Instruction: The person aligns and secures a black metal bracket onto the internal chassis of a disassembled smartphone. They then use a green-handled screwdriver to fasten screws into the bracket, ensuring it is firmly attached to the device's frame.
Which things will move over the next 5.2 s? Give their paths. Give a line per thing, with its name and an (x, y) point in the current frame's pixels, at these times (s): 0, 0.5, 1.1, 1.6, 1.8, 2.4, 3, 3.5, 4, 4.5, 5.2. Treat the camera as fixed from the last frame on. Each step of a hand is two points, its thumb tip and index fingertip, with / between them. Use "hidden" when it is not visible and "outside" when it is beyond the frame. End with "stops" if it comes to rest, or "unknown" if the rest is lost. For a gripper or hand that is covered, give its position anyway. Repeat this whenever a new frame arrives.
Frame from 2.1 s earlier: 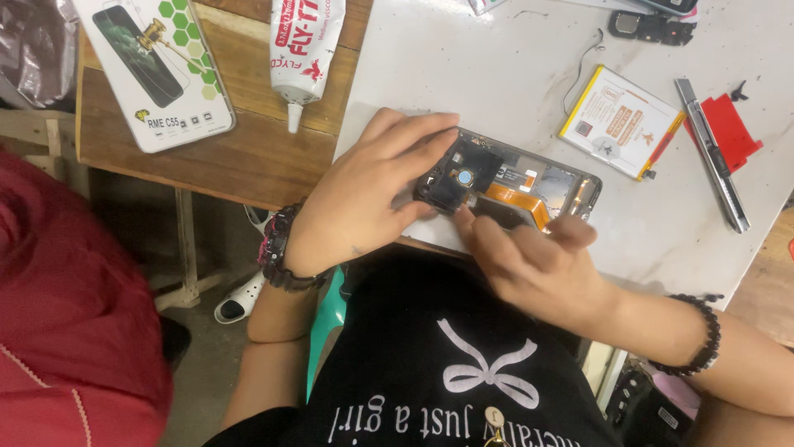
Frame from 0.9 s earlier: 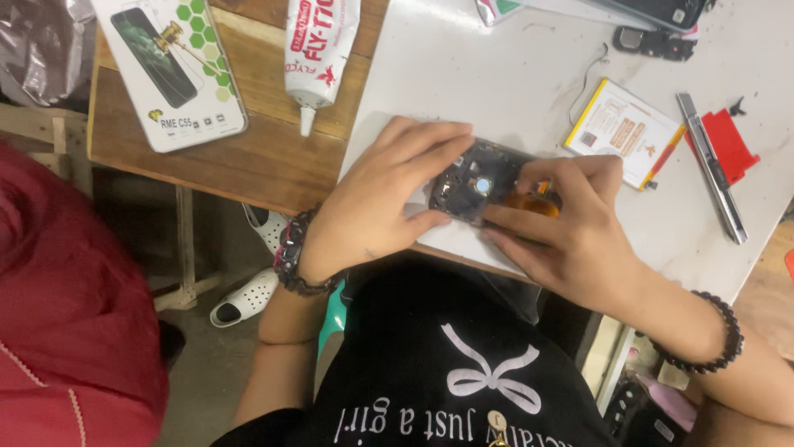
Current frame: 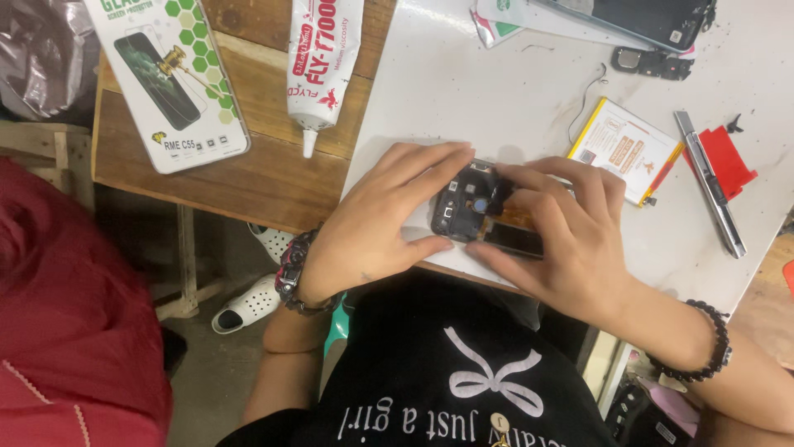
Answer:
disassembled smartphone chassis: (515, 216) (518, 213) (519, 216) (521, 212) (521, 212) (517, 215) (527, 213) (521, 217) (527, 225) (613, 214) (576, 236)
black bracket with round sensor: (470, 202) (472, 200) (472, 203) (475, 199) (475, 200) (468, 204) (483, 192) (479, 196) (494, 199) (608, 165) (604, 182)
left hand: (450, 249)/(471, 149) (460, 228)/(472, 169) (455, 228)/(452, 153) (461, 226)/(468, 171) (457, 223)/(464, 171) (466, 240)/(457, 161) (465, 212)/(443, 124) (471, 225)/(466, 151) (474, 218)/(473, 153) (590, 203)/(615, 172) (587, 194)/(613, 178)
right hand: (479, 245)/(516, 204) (483, 244)/(483, 200) (503, 224)/(486, 192) (500, 225)/(484, 187) (501, 222)/(481, 188) (482, 256)/(481, 192) (489, 237)/(498, 177) (483, 248)/(495, 163) (491, 250)/(509, 157) (557, 208)/(709, 104) (631, 182)/(623, 166)

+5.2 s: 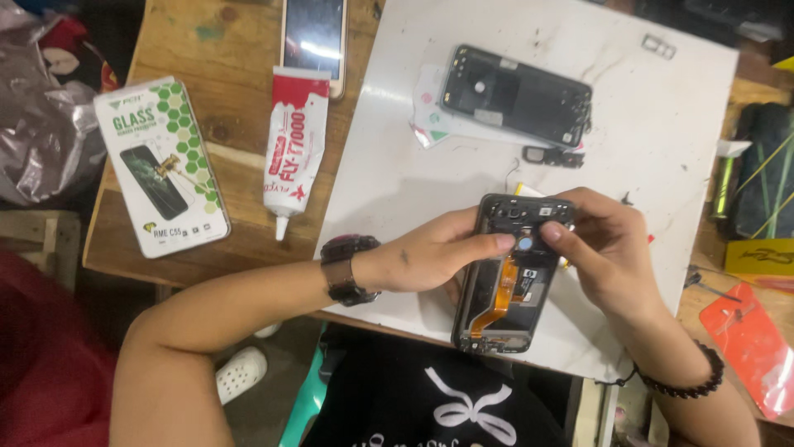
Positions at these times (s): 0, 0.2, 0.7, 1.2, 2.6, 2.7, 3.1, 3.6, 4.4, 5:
disassembled smartphone chassis: (512, 274) (512, 282) (513, 278) (507, 280) (492, 287) (492, 286) (489, 284) (488, 274) (486, 276) (485, 293)
black bracket with round sensor: (526, 230) (526, 236) (527, 232) (521, 242) (522, 254) (522, 255) (522, 257) (521, 242) (519, 245) (522, 263)
left hand: (509, 239)/(532, 227) (502, 242)/(521, 236) (505, 247)/(519, 239) (503, 257)/(524, 245) (509, 238)/(548, 231) (510, 239)/(545, 233) (504, 221)/(554, 227) (503, 210)/(550, 218) (504, 217)/(547, 221) (519, 252)/(546, 251)
right hand: (547, 229)/(540, 217) (549, 240)/(543, 228) (549, 232)/(534, 210) (551, 231)/(532, 216) (549, 256)/(536, 249) (550, 250)/(536, 247) (551, 248)/(540, 249) (541, 252)/(532, 245) (543, 252)/(526, 239) (526, 250)/(508, 215)

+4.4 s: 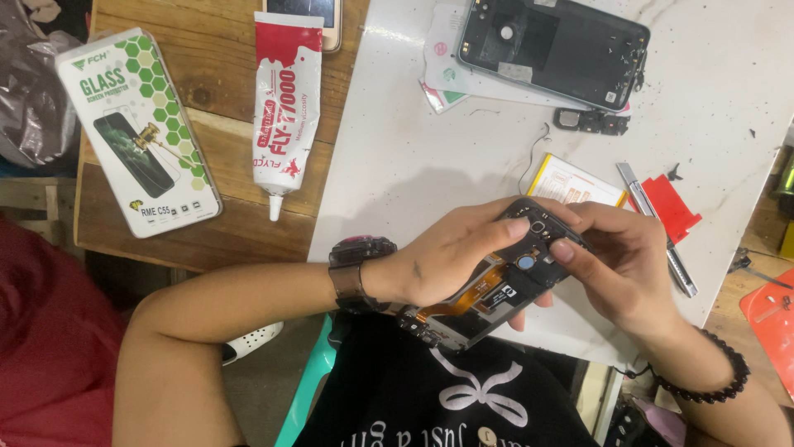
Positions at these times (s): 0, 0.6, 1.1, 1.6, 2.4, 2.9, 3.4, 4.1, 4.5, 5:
disassembled smartphone chassis: (496, 278) (495, 297) (500, 293) (504, 293) (522, 294) (520, 283) (519, 269) (514, 251) (515, 256) (505, 251)
black bracket with round sensor: (536, 245) (538, 264) (544, 261) (548, 260) (563, 254) (563, 251) (559, 227) (551, 214) (554, 221) (542, 202)
left hand: (520, 218)/(571, 220) (536, 255)/(567, 251) (536, 260)/(568, 252) (539, 259)/(559, 261) (540, 280)/(561, 228) (526, 252)/(555, 224) (522, 232)/(552, 206) (525, 213)/(544, 205) (533, 221)/(551, 215) (519, 196)/(541, 190)
right hand: (563, 250)/(544, 235) (544, 250)/(525, 208) (545, 239)/(529, 218) (544, 239)/(527, 215) (550, 233)/(539, 207) (554, 231)/(545, 208) (555, 239)/(545, 187) (570, 238)/(558, 181) (585, 217)/(564, 191) (546, 253)/(570, 155)

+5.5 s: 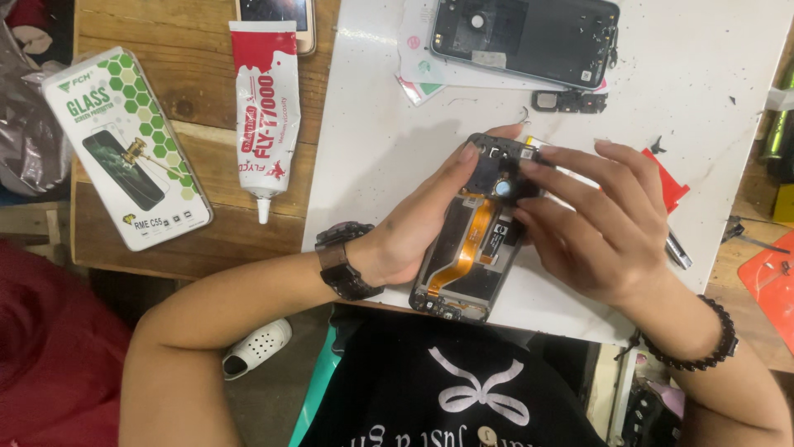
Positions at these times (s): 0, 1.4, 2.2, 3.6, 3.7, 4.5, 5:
disassembled smartphone chassis: (478, 231) (478, 225) (478, 226) (472, 222) (471, 222) (465, 216) (464, 213)
black bracket with round sensor: (505, 171) (497, 166) (493, 165) (480, 145) (480, 145) (468, 138) (467, 136)
white battery with yellow edges: (546, 165) (546, 165) (546, 165) (460, 249) (458, 249) (455, 250) (444, 247)
left hand: (464, 146)/(515, 132) (488, 211)/(515, 142) (486, 186)/(516, 162) (444, 142)/(502, 163) (440, 137)/(503, 155) (431, 132)/(489, 146) (436, 132)/(491, 148)
right hand: (523, 202)/(537, 203) (669, 139)/(665, 123) (569, 222)/(601, 156) (467, 259)/(460, 224) (458, 254)/(449, 217) (452, 247)/(440, 207) (447, 245)/(435, 200)

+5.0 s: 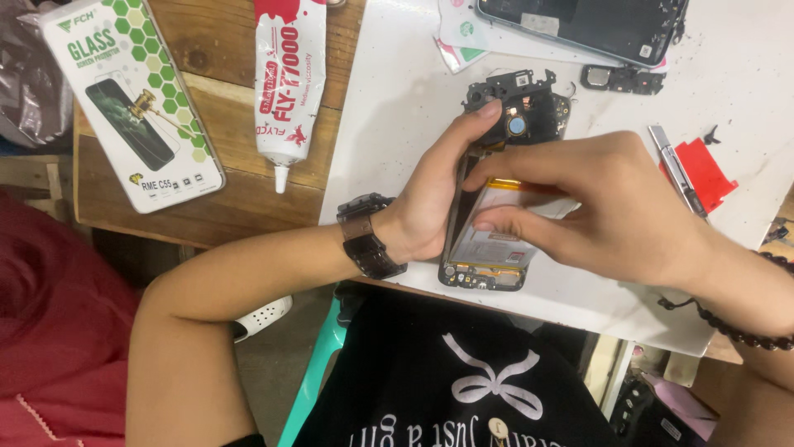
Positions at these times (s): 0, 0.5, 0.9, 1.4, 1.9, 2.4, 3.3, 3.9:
disassembled smartphone chassis: (502, 195) (502, 194) (513, 200) (514, 216) stops
black bracket with round sensor: (514, 112) (507, 111) (521, 121) (531, 144) (530, 141) (536, 151) (538, 163) (538, 161)
left hand: (483, 106)/(537, 128) (493, 133)/(529, 131) (530, 194)/(552, 137) (533, 208)/(539, 156) (538, 222)/(531, 158) (530, 232)/(535, 168) (527, 238)/(544, 175) (525, 233)/(542, 174)
right hand: (487, 226)/(477, 178) (489, 215)/(507, 165) (601, 157)/(649, 102) (566, 195)/(558, 141) (567, 194)/(562, 146) (570, 200)/(559, 156) (567, 215)/(555, 168) (565, 211)/(555, 159)

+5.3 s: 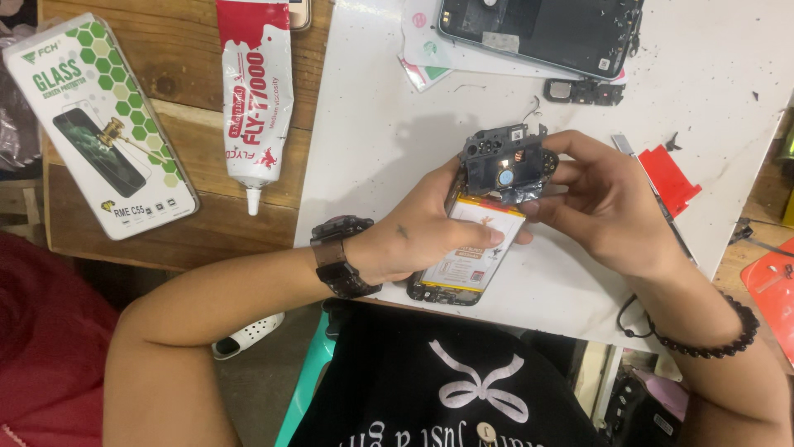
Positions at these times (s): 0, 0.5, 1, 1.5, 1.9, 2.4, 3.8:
disassembled smartphone chassis: (481, 223) (480, 225) (478, 223) (478, 224) (478, 223) (477, 230) (497, 235)
black bracket with round sensor: (504, 163) (503, 163) (501, 160) (503, 162) (502, 162) (504, 177) (520, 183)
white battery with yellow edges: (473, 246) (472, 245) (471, 243) (471, 244) (472, 244) (468, 252) (490, 258)
left hand: (493, 236)/(508, 174) (494, 236)/(508, 169) (493, 233)/(505, 165) (494, 234)/(505, 163) (494, 234)/(505, 162) (496, 244)/(510, 166) (480, 221)/(517, 167)
right hand: (532, 207)/(522, 159) (530, 205)/(529, 151) (539, 203)/(528, 150) (535, 205)/(531, 155) (539, 206)/(526, 158) (531, 229)/(560, 104) (528, 214)/(539, 160)

